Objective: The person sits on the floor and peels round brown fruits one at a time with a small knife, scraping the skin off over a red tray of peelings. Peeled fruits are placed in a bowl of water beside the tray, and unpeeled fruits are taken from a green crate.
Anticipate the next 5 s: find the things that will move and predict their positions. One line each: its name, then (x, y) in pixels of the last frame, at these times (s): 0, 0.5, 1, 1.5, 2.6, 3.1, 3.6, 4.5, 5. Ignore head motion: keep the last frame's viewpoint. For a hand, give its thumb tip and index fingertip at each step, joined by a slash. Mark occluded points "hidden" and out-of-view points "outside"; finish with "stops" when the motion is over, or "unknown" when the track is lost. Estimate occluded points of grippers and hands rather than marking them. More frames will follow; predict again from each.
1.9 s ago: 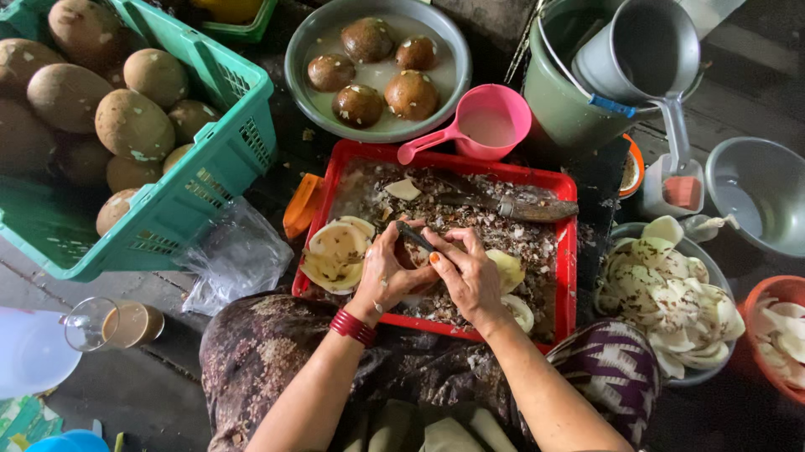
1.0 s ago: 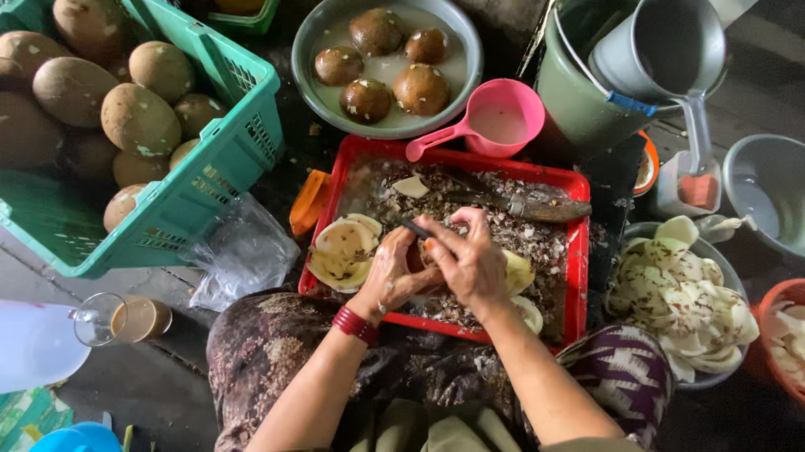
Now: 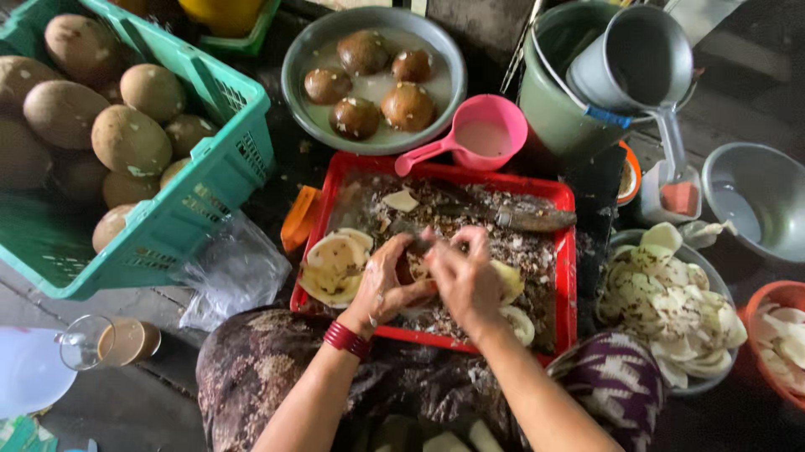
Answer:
small peeling knife: (419, 241) (437, 236) (434, 241) (431, 247) (442, 236) (418, 239) (406, 244) (436, 239) (420, 235)
speckled curved coconut piece: hidden (426, 260) (424, 265) (421, 271) (413, 266) (409, 271) (412, 268) (419, 263) (423, 267)
left hand: (433, 288)/(417, 244) (433, 287)/(423, 240) (432, 282)/(420, 243) (409, 272)/(411, 236) (427, 285)/(416, 245) (418, 285)/(412, 246) (418, 279)/(410, 257) (435, 286)/(419, 238) (436, 278)/(419, 239)
right hand: (430, 259)/(425, 234) (439, 254)/(441, 256) (433, 256)/(428, 237) (456, 267)/(437, 254) (435, 247)/(434, 240) (424, 258)/(418, 238) (414, 259)/(410, 238) (436, 251)/(440, 245) (434, 253)/(433, 238)

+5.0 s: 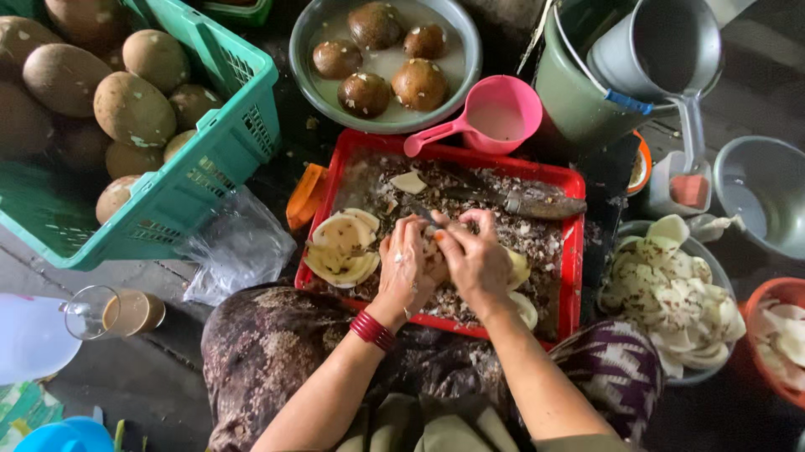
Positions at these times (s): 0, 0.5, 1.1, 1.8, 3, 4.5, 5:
small peeling knife: (429, 218) (455, 230) (443, 228) (457, 216) hidden hidden hidden
speckled curved coconut piece: (430, 251) (431, 239) (426, 248) (416, 220) (454, 130) hidden hidden
left hand: (443, 262)/(428, 223) (450, 260)/(419, 219) (437, 272)/(410, 222) (431, 234)/(423, 200) (464, 115)/(466, 117) (370, 191)/(373, 177) (406, 180)/(413, 172)
right hand: (442, 237)/(442, 223) (461, 236)/(461, 235) (459, 244)/(453, 244) (466, 234)/(471, 222) (483, 227)/(495, 197) (480, 231)/(480, 221) (495, 233)/(490, 217)

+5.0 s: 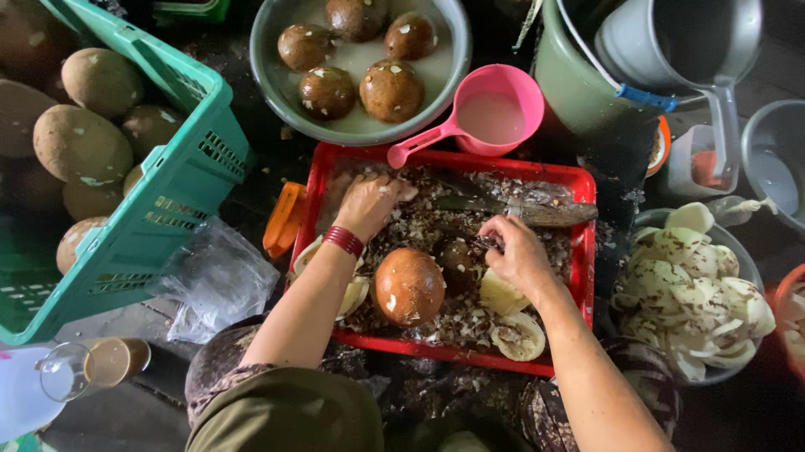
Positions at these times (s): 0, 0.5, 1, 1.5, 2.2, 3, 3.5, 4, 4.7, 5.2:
large wooden-handled knife: (518, 211) (534, 228) (551, 257) (538, 270) (568, 258) (523, 270) (554, 290) (531, 290) (558, 279) (554, 240)
small coconut shard: (405, 191) (386, 193) (413, 199) (427, 207) (460, 217) hidden hidden hidden hidden hidden
angular white coconut piece: hidden hidden hidden hidden hidden (434, 233) (463, 191) (442, 200) (427, 201) hidden
left hand: (392, 194)/(400, 184) (374, 197)/(380, 161) (394, 185)/(415, 178) (401, 184)/(445, 184) (477, 172)/(449, 152) (403, 263)/(396, 264) (438, 186)/(459, 168) (422, 192)/(445, 172) (403, 188)/(423, 172) (439, 315)/(416, 264)
right hand: (495, 246)/(489, 229) (510, 214)/(493, 193) (476, 230)/(475, 203) (474, 242)/(454, 218) (501, 223)/(511, 208) (452, 261)/(441, 222) (463, 251)/(475, 201) (479, 242)/(470, 221) (491, 241)/(486, 224) (494, 217)/(499, 213)

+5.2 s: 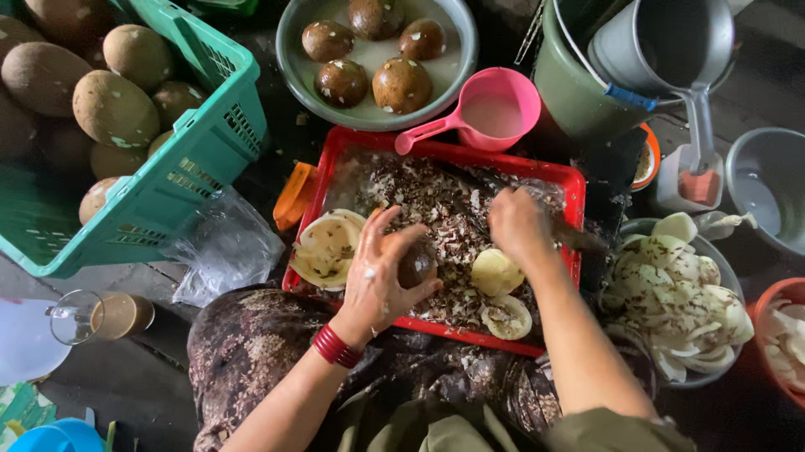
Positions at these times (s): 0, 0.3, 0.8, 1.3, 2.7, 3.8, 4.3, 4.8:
round brown fruit: (414, 266) (402, 278) (402, 293) (393, 292) (406, 282) (405, 280) (402, 290) (401, 272)
small peeling knife: hidden hidden hidden hidden (433, 236) (442, 216) (429, 219) (433, 234)
left hand: (434, 282)/(416, 229) (430, 292)/(394, 231) (428, 297)/(394, 235) (424, 293)/(389, 227) (433, 287)/(406, 219) (431, 253)/(402, 220) (413, 280)/(406, 222) (427, 287)/(405, 226)
right hand: (490, 205)/(494, 202) (483, 231)/(487, 209) (483, 224)/(486, 214) (506, 201)/(507, 202) (446, 256)/(432, 250) (456, 238)/(437, 228) (443, 238)/(429, 228) (420, 254)/(419, 242)

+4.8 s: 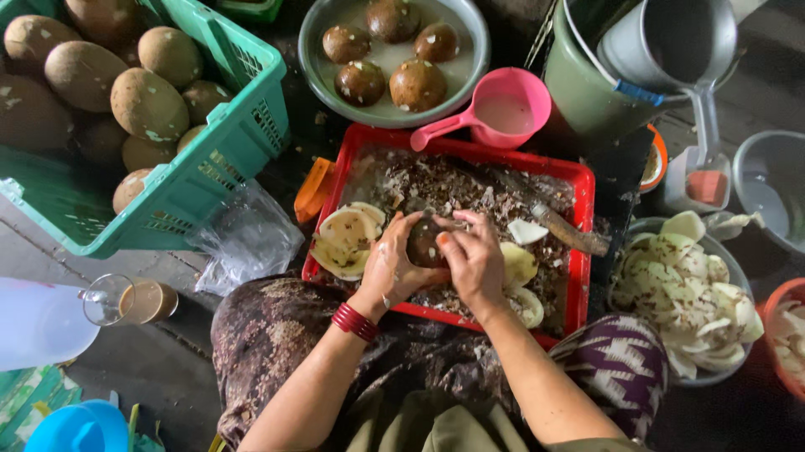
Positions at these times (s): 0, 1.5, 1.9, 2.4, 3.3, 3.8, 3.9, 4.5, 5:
small peeling knife: (449, 222) (447, 223) (453, 225) (449, 223) (431, 217) (448, 210) (452, 227) (424, 221) (444, 207)
left hand: (443, 274)/(422, 216) (448, 259)/(442, 223) (453, 271)/(442, 216) (450, 271)/(426, 219) (452, 267)/(423, 216) (438, 283)/(439, 223) (445, 273)/(437, 220) (449, 270)/(434, 225) (444, 270)/(434, 229)
right hand: (437, 242)/(436, 231) (440, 238)/(443, 225) (450, 229)/(443, 236) (452, 238)/(450, 241) (450, 227)/(449, 228) (464, 233)/(447, 225) (457, 236)/(449, 226) (441, 241)/(438, 219) (455, 227)/(454, 217)

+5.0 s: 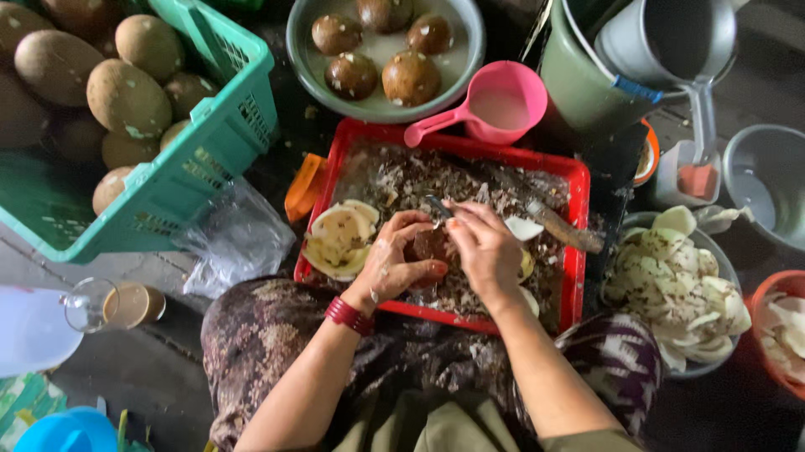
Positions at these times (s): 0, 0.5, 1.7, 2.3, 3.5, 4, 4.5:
small peeling knife: (439, 207) (443, 225) (444, 223) (409, 232) (472, 223) (485, 217) (436, 228)
left hand: (440, 272)/(429, 229) (441, 271)/(420, 217) (428, 276)/(417, 214) (434, 274)/(416, 209) (455, 345)/(450, 343) (421, 294)/(429, 252) (410, 248)/(396, 222)
right hand: (450, 228)/(450, 217) (451, 241)/(446, 234) (464, 239)/(445, 240) (426, 239)/(417, 222) (479, 229)/(466, 225) (491, 230)/(474, 223) (447, 253)/(438, 244)

